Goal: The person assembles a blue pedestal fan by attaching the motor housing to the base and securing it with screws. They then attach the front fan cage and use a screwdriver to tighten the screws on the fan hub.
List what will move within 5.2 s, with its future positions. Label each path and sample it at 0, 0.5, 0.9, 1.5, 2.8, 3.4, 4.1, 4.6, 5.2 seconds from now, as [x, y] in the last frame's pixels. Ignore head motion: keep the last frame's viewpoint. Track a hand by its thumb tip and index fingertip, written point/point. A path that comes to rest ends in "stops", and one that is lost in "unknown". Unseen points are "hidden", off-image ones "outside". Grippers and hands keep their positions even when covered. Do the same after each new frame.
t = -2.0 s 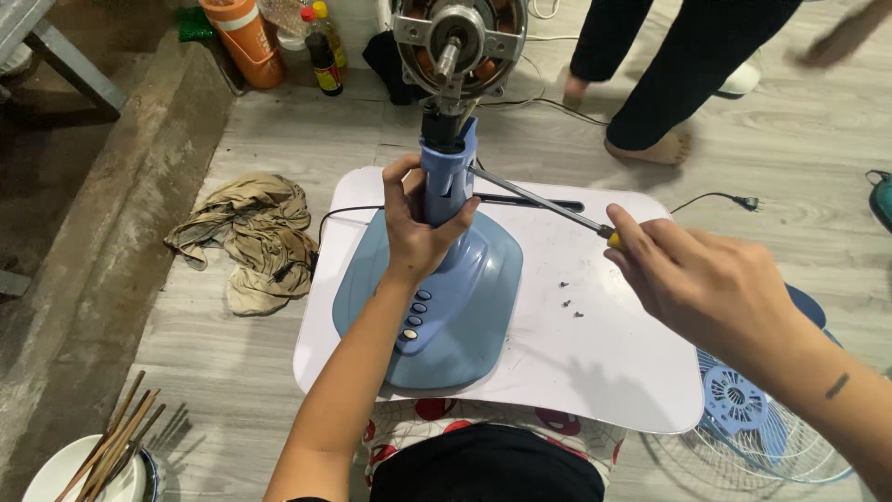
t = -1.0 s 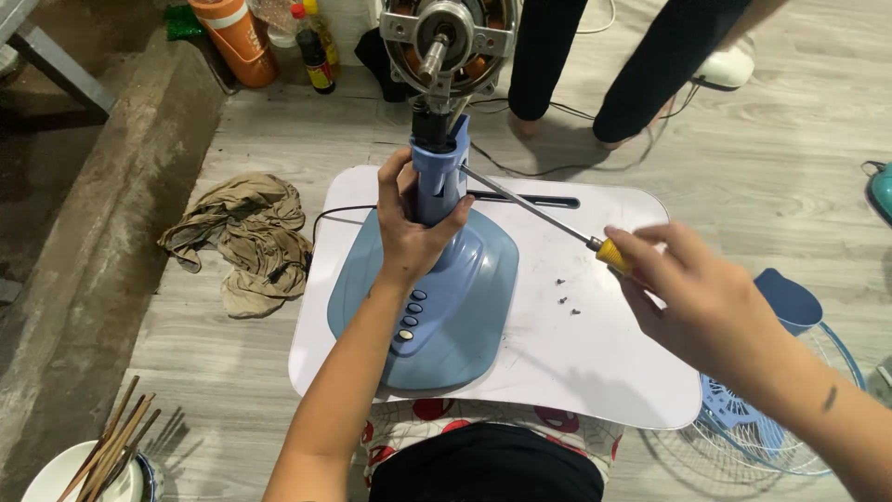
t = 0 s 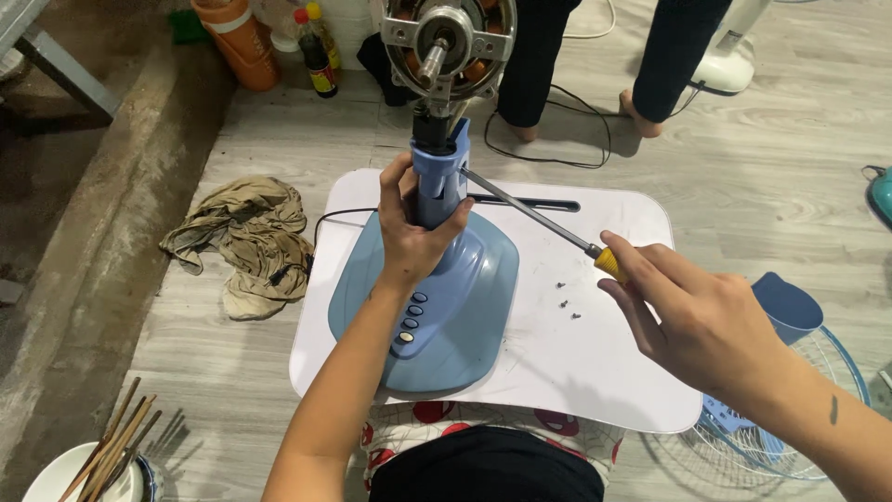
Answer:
yellow and red screwdriver: [588, 248] [581, 255] [585, 252] [599, 224] [598, 229] [594, 233] stops
right hand: [614, 280]/[608, 229] [601, 284]/[605, 237] [605, 279]/[603, 232] [630, 258]/[628, 216] [631, 256]/[617, 216] [627, 263]/[613, 223] [619, 265]/[591, 237] [626, 268]/[611, 221] [621, 260]/[610, 224]

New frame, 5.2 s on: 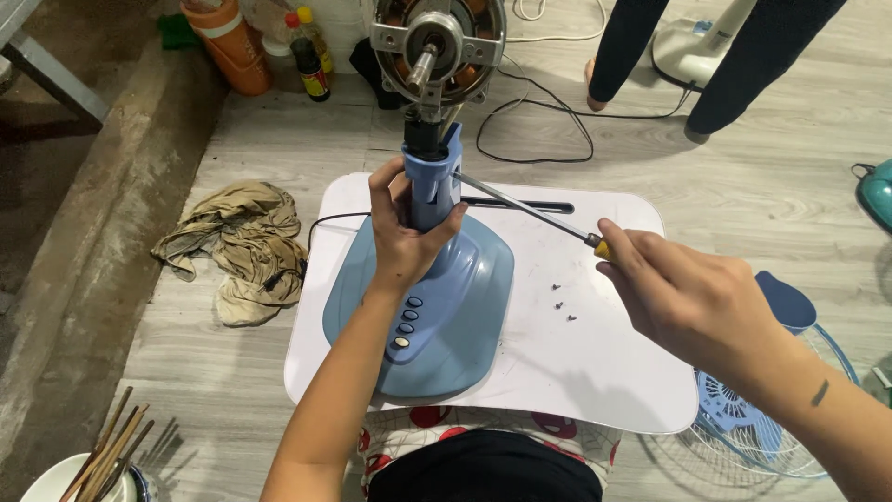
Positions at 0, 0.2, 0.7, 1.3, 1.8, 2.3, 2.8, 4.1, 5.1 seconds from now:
yellow and red screwdriver: [587, 238] [587, 239] [591, 233] [582, 240] [580, 246] [585, 245] [598, 266] [597, 253] [583, 235]
blue fan stand with motor: [431, 265] [431, 266] [430, 264] [430, 266] [434, 267] [436, 265] [443, 252] [430, 260] [433, 265]
left hand: [463, 212]/[408, 161] [463, 213]/[408, 162] [463, 214]/[409, 170] [461, 212]/[406, 164] [460, 216]/[404, 166] [465, 213]/[409, 168] [426, 209]/[376, 177] [464, 217]/[395, 167] [470, 212]/[404, 165]
right hand: [615, 259]/[605, 223] [615, 271]/[591, 241] [624, 251]/[607, 208] [601, 270]/[586, 222] [604, 274]/[596, 235] [606, 275]/[591, 236] [620, 304]/[611, 259] [619, 270]/[606, 246] [620, 237]/[590, 227]

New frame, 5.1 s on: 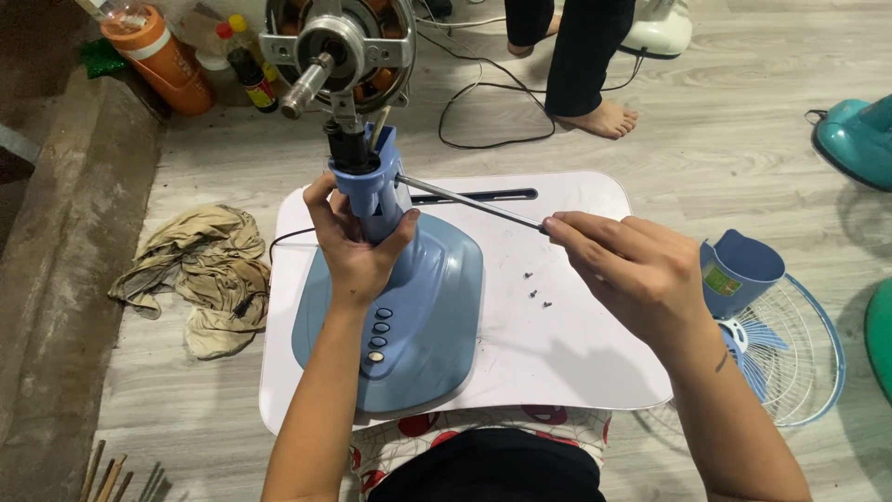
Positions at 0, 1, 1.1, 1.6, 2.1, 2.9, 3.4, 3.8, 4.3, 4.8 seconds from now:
right hand: [573, 224]/[541, 219] [574, 250]/[537, 212] [567, 251]/[533, 216] [561, 251]/[531, 219] [570, 251]/[540, 217] [559, 259]/[539, 221] [581, 267]/[557, 226] [578, 252]/[565, 240] [575, 251]/[559, 236] [572, 253]/[557, 241]

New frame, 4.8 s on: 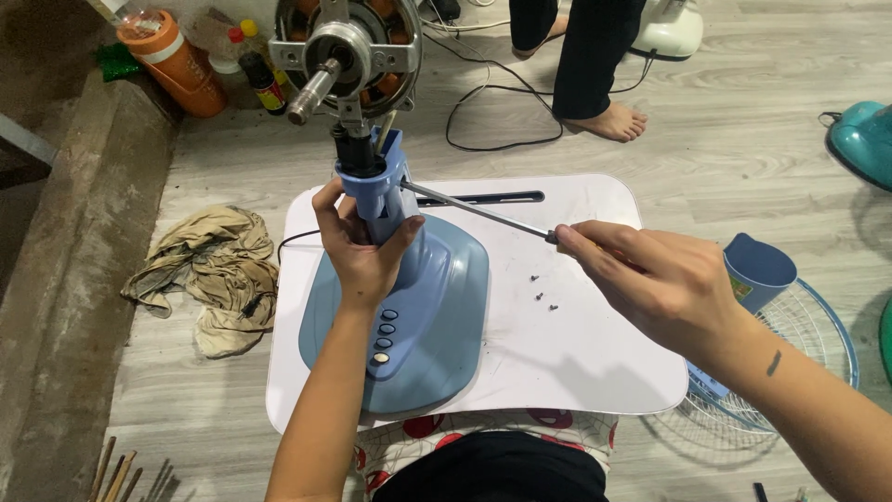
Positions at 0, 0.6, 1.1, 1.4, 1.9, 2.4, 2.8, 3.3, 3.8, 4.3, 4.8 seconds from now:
yellow and red screwdriver: [545, 234] [539, 227] [533, 236] [536, 240] [534, 249] [592, 244] [576, 293] stops
blue slotted motor cover plate: [707, 383] [707, 383] [707, 383] [707, 383] [707, 383] [707, 383] [707, 383] [707, 383] [783, 340] [794, 352] [772, 314]
blue cup-shaped motor housing: [757, 272] [757, 272] [757, 272] [757, 272] [757, 272] [757, 272] [757, 272] [757, 272] [757, 272] [757, 272] [746, 257]
blue fan stand with motor: [399, 275] [399, 276] [399, 281] [396, 280] [397, 280] [400, 271] [390, 267] [399, 250] [415, 254] stops
left hand: [423, 223]/[356, 183] [419, 225]/[358, 187] [422, 226]/[359, 186] [420, 224]/[358, 187] [423, 223]/[359, 184] [428, 221]/[354, 174] [392, 224]/[357, 177] [373, 197]/[335, 168] [384, 197]/[354, 174] [388, 198]/[362, 174] [389, 197]/[352, 172]
right hand: [576, 252]/[561, 240] [567, 265]/[540, 221] [570, 259]/[542, 225] [562, 273]/[535, 236] [558, 279]/[527, 238] [614, 268]/[598, 234] [581, 313]/[582, 294] [726, 308]/[730, 298] [684, 362]/[748, 326] [738, 369]/[797, 341] [723, 275]/[739, 283]

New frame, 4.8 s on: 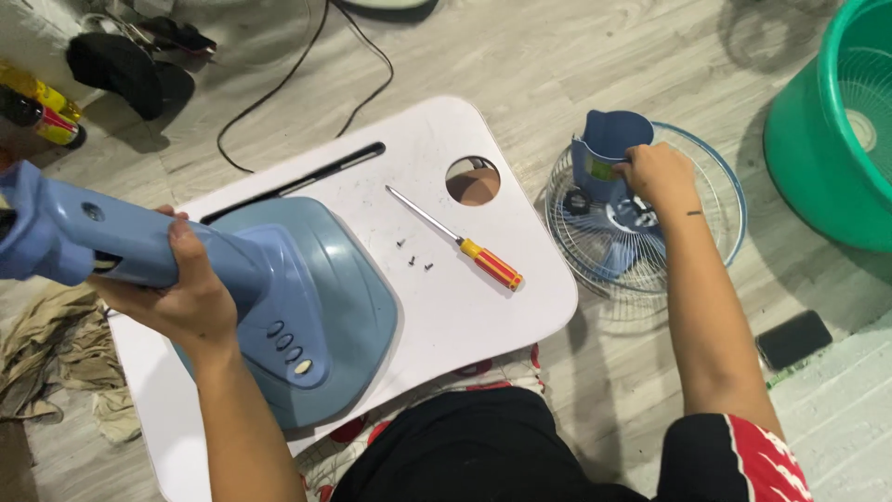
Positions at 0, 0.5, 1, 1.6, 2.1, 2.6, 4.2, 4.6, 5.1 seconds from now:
blue slotted motor cover plate: [634, 211] [548, 165] [532, 109] [519, 105] [511, 130] stops
blue cup-shaped motor housing: [609, 153] [515, 112] [519, 135] stops
blue-rimmed wire fan guard: [645, 206] [645, 206] [645, 206] [645, 206] [645, 206] [645, 206] hidden outside outside
black plastic lock nut: [577, 202] [577, 202] [577, 202] [577, 202] [577, 202] [590, 206] hidden [233, 321] [247, 221]
left hand: [175, 228]/[91, 221] [187, 225]/[97, 210] [187, 221]/[99, 203] [198, 223]/[122, 208] [203, 225]/[101, 207] [203, 221]/[96, 203] outside unknown
right hand: [618, 168]/[635, 171] [530, 130]/[537, 132] [549, 72]/[546, 64] [554, 94]/[557, 76] [572, 123]/[571, 109] [588, 222]/[591, 189] unknown

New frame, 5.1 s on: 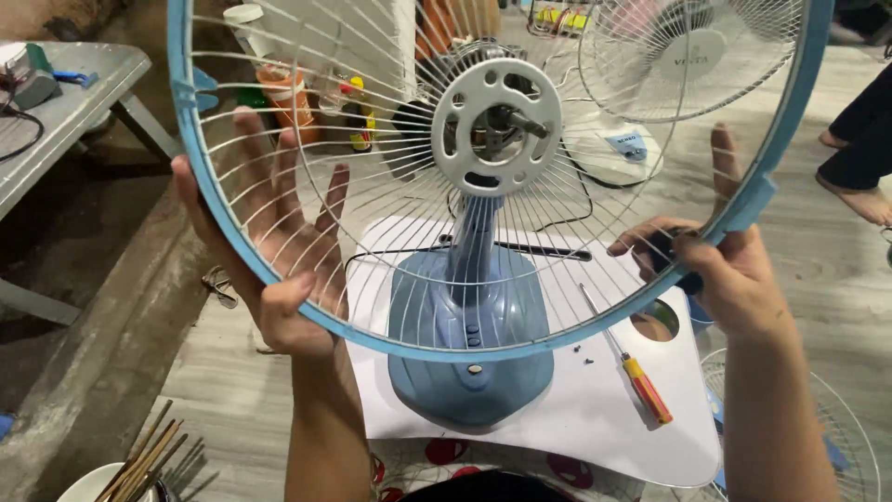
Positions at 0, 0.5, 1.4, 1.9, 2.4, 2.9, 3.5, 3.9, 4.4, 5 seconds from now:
blue slotted motor cover plate: [697, 287] [697, 287] [697, 287] [697, 287] [697, 287] [697, 287] [736, 243] [703, 255] [532, 257] [535, 239]
blue-rimmed wire fan guard: [498, 128] [496, 105] [566, 184] outside [809, 429] [796, 431] stops
black plastic lock nut: [672, 257] [612, 275] [699, 357] outside outside outside outside [814, 476] stops
blue fan stand with motor: [470, 290] [470, 290] [470, 290] [470, 290] [463, 279] [471, 274] [470, 272] [486, 301] stops
left hand: [315, 282]/[283, 257] [271, 179]/[172, 11] [311, 267]/[344, 234] [488, 268]/[450, 225] [467, 252]/[438, 215] [473, 284]/[444, 230] [481, 284]/[441, 229] [527, 294]/[516, 251] [498, 247]/[487, 184] [477, 273]/[430, 242]
right hand: [686, 248]/[681, 171] [606, 277]/[677, 176] [714, 363]/[762, 262] outside outside [751, 369]/[779, 359] [761, 259]/[768, 251] [739, 296]/[751, 272] [557, 332]/[599, 271] [622, 259]/[660, 227]

